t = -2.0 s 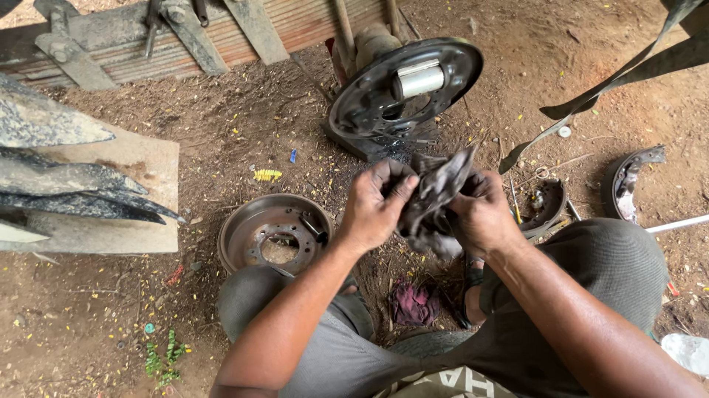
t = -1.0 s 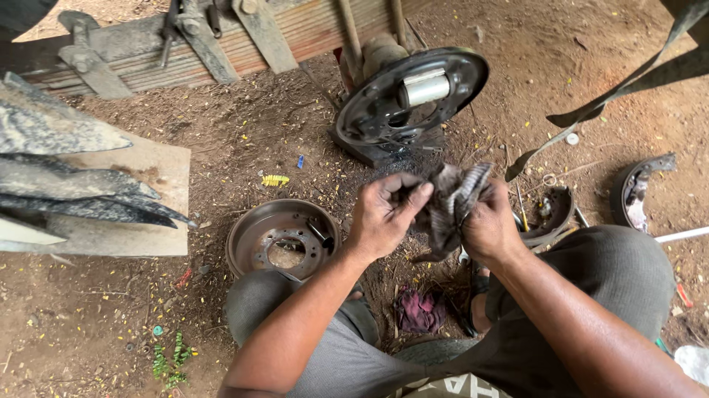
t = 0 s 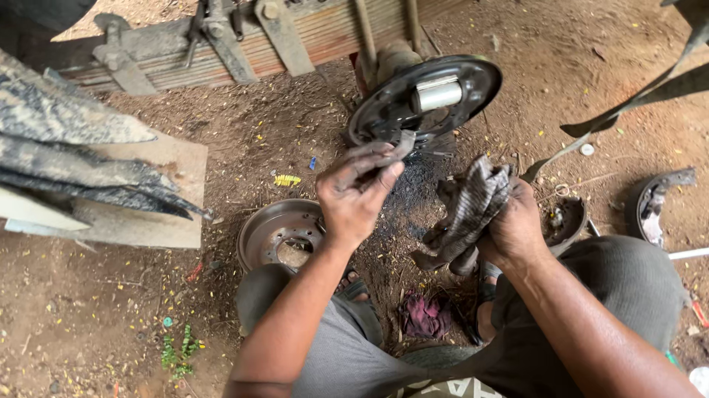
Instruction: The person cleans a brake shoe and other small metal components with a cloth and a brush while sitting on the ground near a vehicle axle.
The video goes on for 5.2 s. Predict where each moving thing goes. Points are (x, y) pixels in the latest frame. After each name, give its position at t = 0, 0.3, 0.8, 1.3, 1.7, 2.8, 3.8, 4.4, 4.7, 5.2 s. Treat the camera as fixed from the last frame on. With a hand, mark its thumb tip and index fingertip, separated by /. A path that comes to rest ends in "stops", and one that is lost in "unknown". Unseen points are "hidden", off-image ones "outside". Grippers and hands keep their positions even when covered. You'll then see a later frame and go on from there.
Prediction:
dirty grey striped rag: (471, 210) (462, 211) (483, 195) (502, 190) (532, 171) (532, 172) (466, 194) (454, 193) (461, 194) (471, 187)
small flat metal bracket: (399, 149) (433, 173) (466, 210) outside hidden hidden hidden hidden hidden hidden
silver brake adjuster lever assembly: hidden hidden hidden hidden hidden hidden (373, 159) (421, 191) (438, 175) (434, 174)
left hand: (396, 168)/(390, 161) (433, 191)/(426, 177) (462, 220)/(462, 212) outside outside outside (373, 133)/(377, 124) (422, 173)/(426, 163) (442, 193)/(442, 163) (434, 190)/(435, 164)
right hand: (475, 178)/(470, 181) (464, 183)/(461, 170) (480, 184)/(475, 182) (507, 176)/(501, 169) (540, 155)/(530, 147) (538, 154)/(530, 146) (468, 158)/(461, 157) (450, 177)/(447, 171) (448, 182)/(452, 177) (480, 153)/(477, 146)

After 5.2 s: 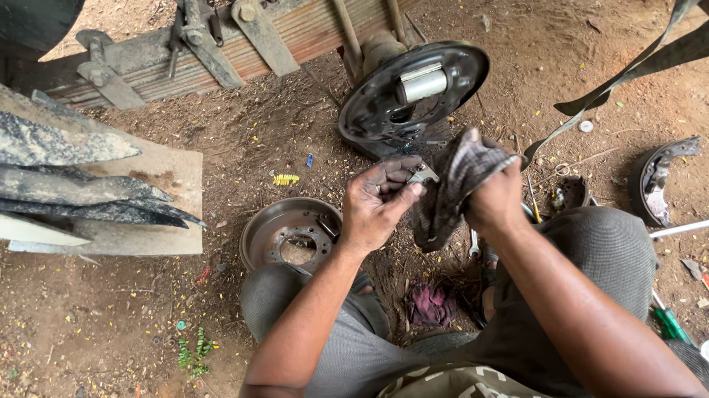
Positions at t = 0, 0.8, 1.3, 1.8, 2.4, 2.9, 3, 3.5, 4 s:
dirty grey striped rag: (460, 182) (480, 173) (451, 174) (546, 142) (410, 179) (428, 214) (427, 218) (449, 188) (421, 183)
silver brake adjuster lever assembly: (419, 175) (396, 175) (396, 177) (390, 173) hidden hidden hidden hidden hidden
left hand: (420, 190)/(419, 164) (393, 176)/(397, 166) (381, 163)/(397, 159) (385, 162)/(390, 162) (404, 173)/(406, 170) (404, 183)/(412, 176) (406, 181)/(415, 181) (377, 153)/(374, 152) (403, 171)/(405, 162)
right hand: (466, 149)/(464, 141) (505, 135)/(502, 132) (483, 140)/(485, 136) (603, 103)/(571, 102) (425, 177)/(427, 171) (442, 170)/(428, 172) (454, 159)/(435, 166) (471, 153)/(458, 165) (419, 185)/(423, 164)

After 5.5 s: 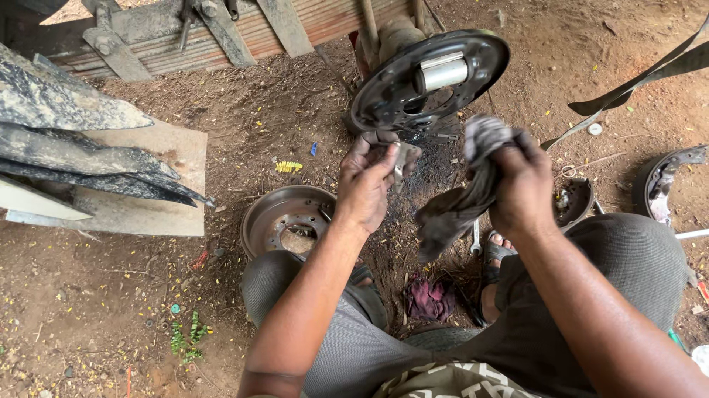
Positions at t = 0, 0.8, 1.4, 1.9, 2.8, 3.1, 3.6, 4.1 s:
dirty grey striped rag: (468, 186) (448, 191) (468, 198) (446, 200) (460, 199) (452, 190) (456, 205) (455, 217)
silver brake adjuster lever assembly: (401, 158) (446, 167) (410, 150) (422, 159) (424, 166) (436, 177) (433, 187) (419, 157)
left hand: (391, 147)/(395, 140) (441, 177)/(438, 165) (400, 153)/(393, 142) (414, 164)/(407, 152) (413, 166)/(408, 153) (427, 178)/(423, 169) (428, 182)/(428, 169) (399, 159)/(402, 150)
right hand: (499, 147)/(491, 133) (445, 173)/(444, 160) (489, 146)/(485, 129) (429, 184)/(435, 173) (448, 171)/(456, 159) (434, 191)/(444, 168) (462, 152)/(460, 153) (465, 158)/(456, 160)

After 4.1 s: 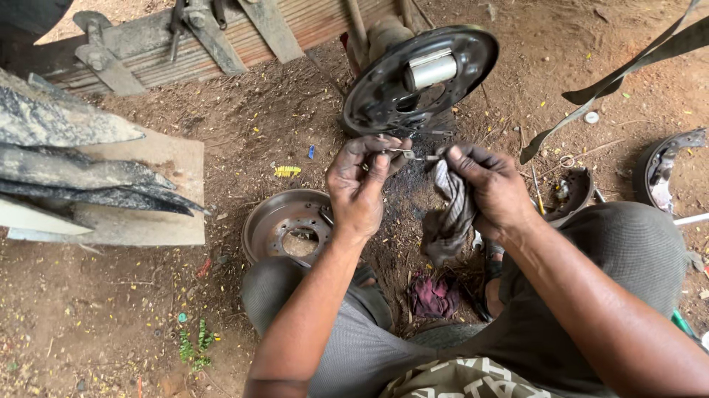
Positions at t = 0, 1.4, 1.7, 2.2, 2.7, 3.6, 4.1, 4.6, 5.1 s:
dirty grey striped rag: (449, 212) (539, 100) (453, 144) (459, 165) (463, 160) (457, 148) (449, 176) (451, 178) (447, 133)
silver brake adjuster lever assembly: (408, 155) (406, 142) (410, 149) (437, 175) (431, 179) (430, 178) (432, 189) (418, 182) (360, 111)
left hand: (388, 157)/(390, 148) (389, 165)/(385, 158) (403, 164)/(399, 164) (427, 191)/(432, 189) (424, 191)/(418, 194) (428, 194)/(420, 203) (427, 200)/(421, 207) (413, 192)/(415, 193) (341, 117)/(337, 120)
right hand: (456, 152)/(447, 155) (623, 73)/(575, 74) (467, 135)/(457, 121) (458, 159)/(455, 162) (458, 153)/(454, 153) (500, 165)/(478, 148) (440, 187)/(440, 154) (450, 185)/(449, 169) (427, 79)/(434, 71)

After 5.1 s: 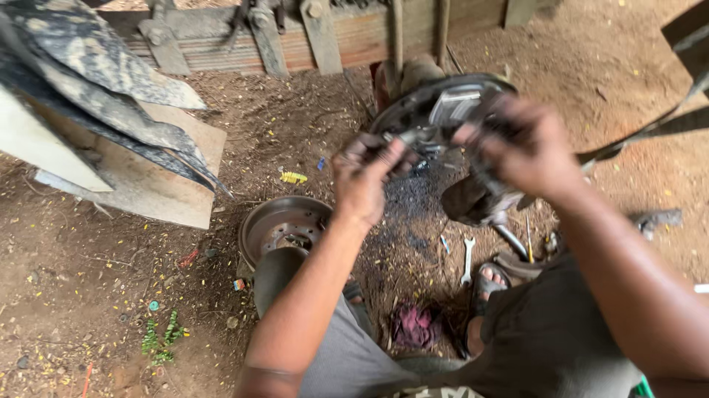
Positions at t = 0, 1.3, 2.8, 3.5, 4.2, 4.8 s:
dirty grey striped rag: (482, 177) (383, 169) (393, 169) (430, 209) (424, 216) (418, 218)
silver brake adjuster lever assembly: (408, 139) (345, 115) (390, 116) (441, 163) (445, 169) (432, 157)
left hand: (389, 140)/(384, 141) (344, 135)/(354, 133) (385, 137)/(391, 132) (433, 179)/(433, 177) (435, 190)/(433, 189) (429, 183)/(426, 180)
right hand: (476, 126)/(482, 122) (435, 57)/(427, 64) (468, 67)/(457, 68) (451, 191)/(449, 169) (453, 193)/(455, 178) (450, 186)/(451, 172)

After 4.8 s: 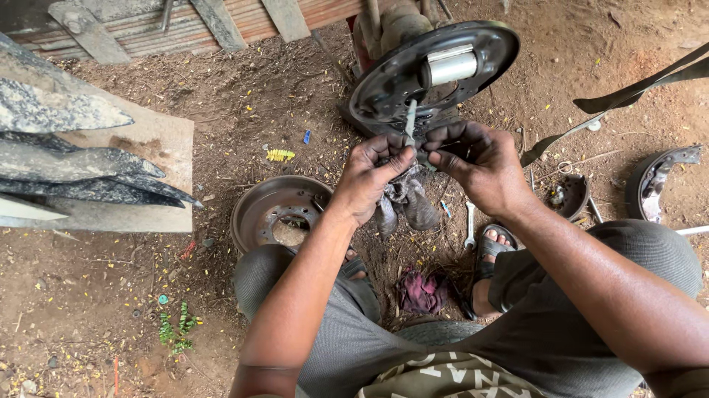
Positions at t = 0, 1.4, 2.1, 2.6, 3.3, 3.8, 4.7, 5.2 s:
dirty grey striped rag: (403, 197) (396, 197) (403, 188) (404, 187) (418, 202) (412, 185) (410, 170) (402, 159)
silver brake adjuster lever assembly: (410, 126) (405, 143) (430, 145) (441, 132) (439, 132) (433, 132) (432, 137) (432, 142)
left hand: (411, 156)/(408, 152) (405, 163)/(408, 157) (412, 159)/(415, 154) (423, 167)/(419, 156) (421, 164)/(416, 154) (412, 151)/(411, 151) (402, 144)/(403, 134) (407, 158)/(409, 147)
right hand: (434, 157)/(433, 141) (436, 158)/(432, 144) (434, 156)/(436, 143) (449, 141)/(456, 124) (445, 145)/(456, 130) (459, 125)/(449, 124) (457, 136)/(461, 131) (461, 136)/(461, 135)

